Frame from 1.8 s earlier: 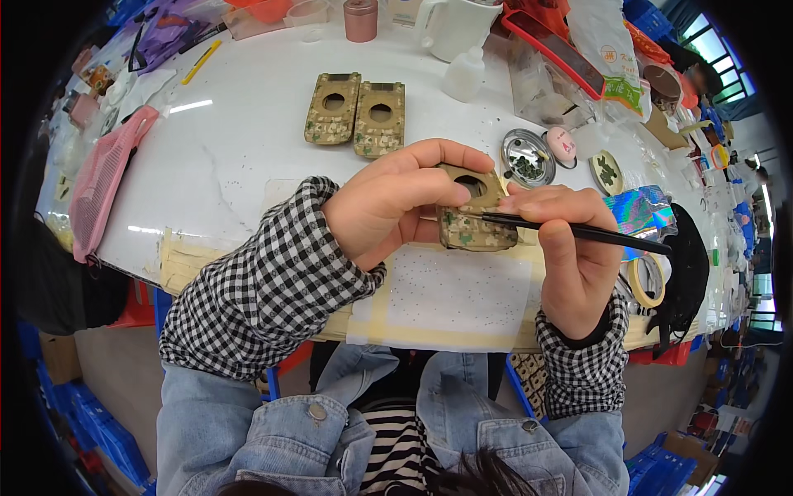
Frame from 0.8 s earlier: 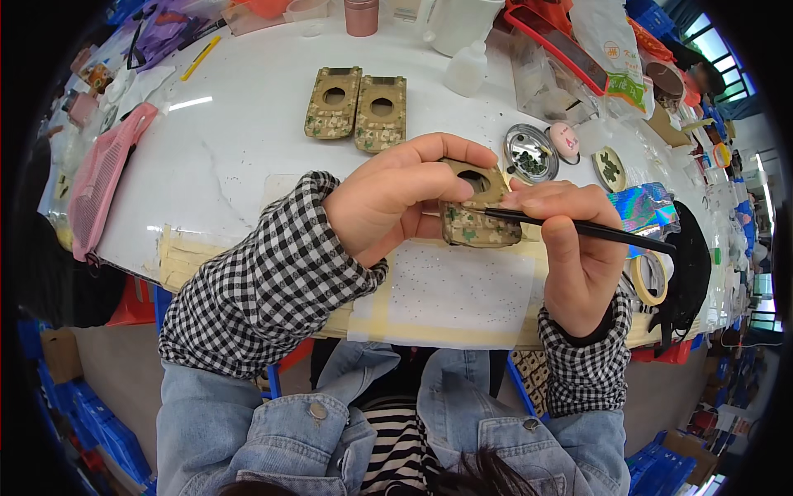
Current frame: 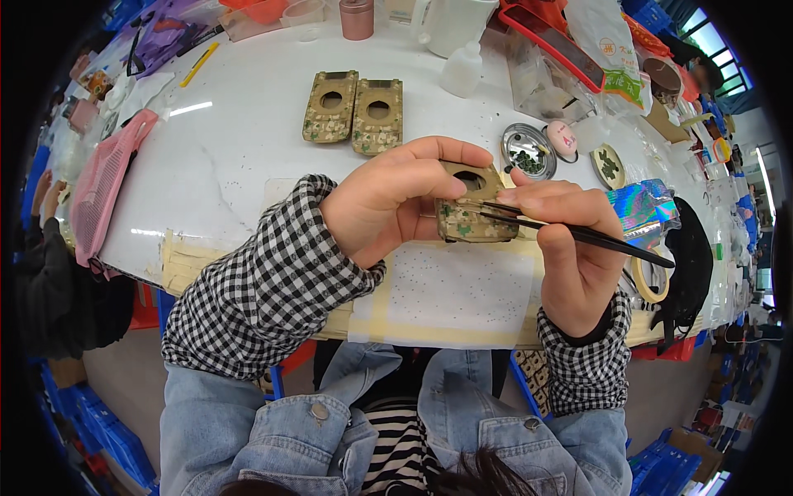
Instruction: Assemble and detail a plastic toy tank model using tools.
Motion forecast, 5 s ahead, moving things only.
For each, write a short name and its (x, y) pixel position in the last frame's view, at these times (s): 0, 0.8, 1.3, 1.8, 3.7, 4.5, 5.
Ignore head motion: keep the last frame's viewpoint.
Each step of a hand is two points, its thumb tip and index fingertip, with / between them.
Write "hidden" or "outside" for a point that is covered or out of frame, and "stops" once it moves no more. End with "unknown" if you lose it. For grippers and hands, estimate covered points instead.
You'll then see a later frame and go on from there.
camouflage toy tank hull: (476, 205) (476, 205) (476, 205) (468, 201) hidden (460, 197) (437, 180)
black tweezers: (580, 233) (576, 234) (577, 231) (617, 216) (573, 224) (596, 240) (612, 305)
thin yellow-handled glue applicator: (503, 179) (503, 179) (503, 179) (503, 179) (522, 196) (548, 201) (502, 179)
left hand: (457, 181)/(483, 160) (455, 181)/(485, 161) (457, 180)/(486, 162) (446, 161)/(481, 162) unknown
right hand: (533, 232)/(525, 208) (525, 231)/(521, 211) (531, 228)/(523, 207) (593, 204)/(593, 193) (527, 198)/(528, 191) (566, 204)/(573, 198) (616, 322)/(576, 269)

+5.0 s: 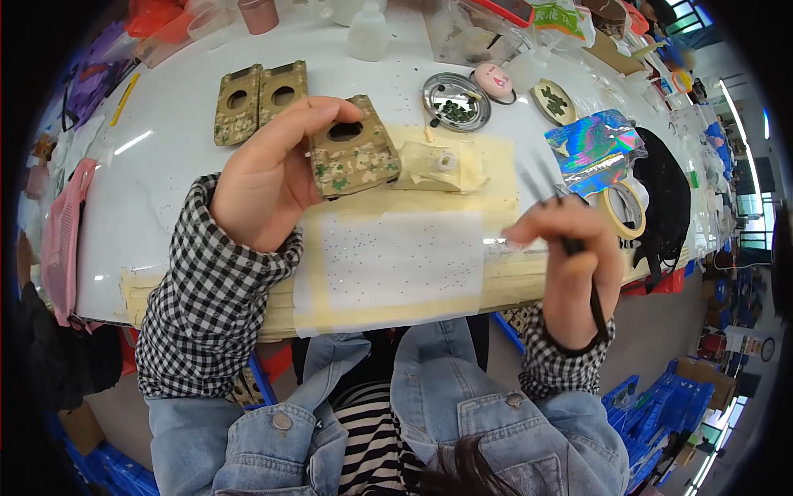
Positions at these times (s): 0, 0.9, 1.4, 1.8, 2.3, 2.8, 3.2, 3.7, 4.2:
camouflage toy tank hull: (352, 149) (317, 126) (326, 133) (341, 134) stops
black tweezers: (574, 250) (490, 335) (418, 392) (583, 297) (550, 265) stops
left hand: (315, 104)/(351, 113) (288, 92)/(330, 95) (298, 93)/(334, 98) (305, 92)/(346, 100) (297, 95)/(350, 97) (299, 105)/(351, 95) stops
right hand: (582, 271)/(523, 214) outside (453, 480)/outside (631, 271)/(545, 283) (524, 265)/(509, 262) (516, 266)/(502, 264) stops

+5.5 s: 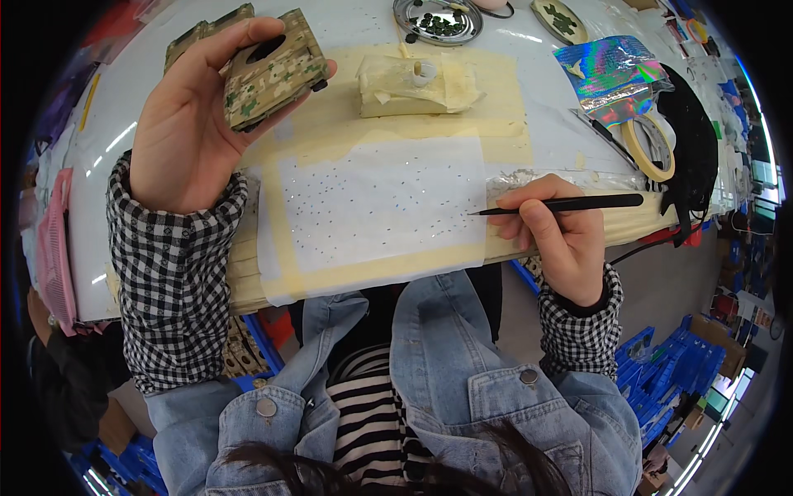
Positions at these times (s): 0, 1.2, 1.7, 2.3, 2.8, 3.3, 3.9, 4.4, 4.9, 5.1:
camouflage toy tank hull: (274, 71) (275, 71) (274, 72) (275, 71) (276, 72) (276, 73) (275, 73) (289, 79) (316, 95) (323, 97)
black tweezers: (559, 205) (558, 206) (558, 206) (560, 205) (560, 205) (559, 206) (565, 201) (611, 169) (531, 115) (527, 110)

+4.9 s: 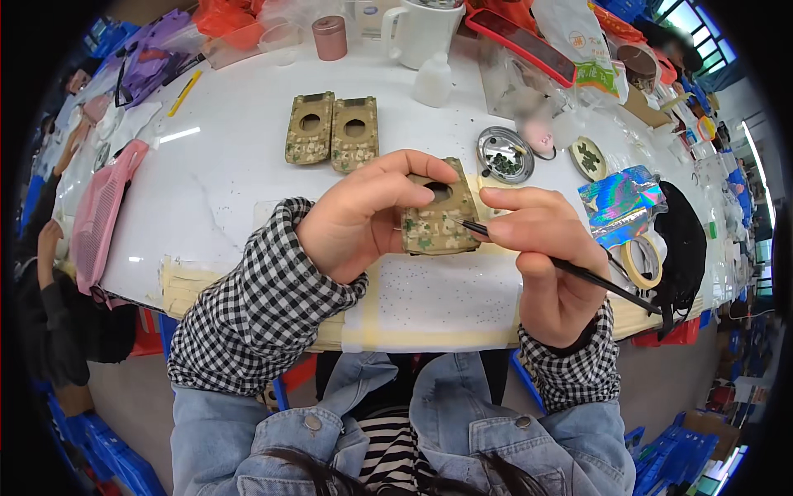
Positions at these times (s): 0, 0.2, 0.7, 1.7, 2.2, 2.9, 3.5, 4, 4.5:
camouflage toy tank hull: (440, 213) (444, 216) (443, 212) (443, 213) (445, 213) (443, 197) stops
black tweezers: (560, 264) (559, 261) (553, 258) (552, 259) (553, 260) (575, 241) (555, 215) (550, 221) (553, 225)
left hand: (420, 190)/(451, 177) (427, 197)/(453, 180) (435, 196)/(454, 178) (433, 202)/(451, 176) (436, 202)/(453, 177) (413, 161)/(452, 157) (413, 162)/(445, 156) stops
right hand: (503, 256)/(498, 230) (495, 255)/(491, 229) (492, 259)/(491, 227) (489, 256)/(487, 227) (490, 257)/(492, 228) (545, 238)/(529, 200) (491, 209)/(485, 185) (479, 214)/(480, 193) (497, 210)/(478, 194)

